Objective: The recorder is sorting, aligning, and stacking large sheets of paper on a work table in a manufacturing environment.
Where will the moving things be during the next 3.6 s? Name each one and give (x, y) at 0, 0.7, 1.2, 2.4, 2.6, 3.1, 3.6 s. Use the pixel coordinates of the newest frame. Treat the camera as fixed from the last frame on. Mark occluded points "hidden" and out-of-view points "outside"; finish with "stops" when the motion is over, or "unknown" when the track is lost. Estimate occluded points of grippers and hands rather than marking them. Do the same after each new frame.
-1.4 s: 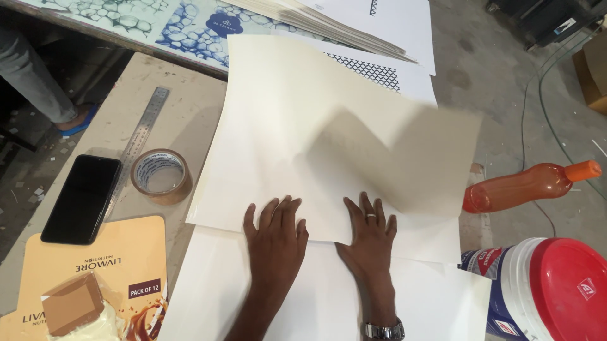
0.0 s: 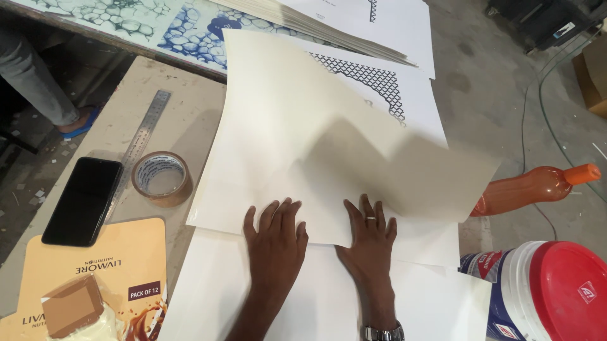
large cream paper sheet: (327, 159) (337, 147) (338, 152) (346, 148) (348, 144) (341, 146) (343, 146)

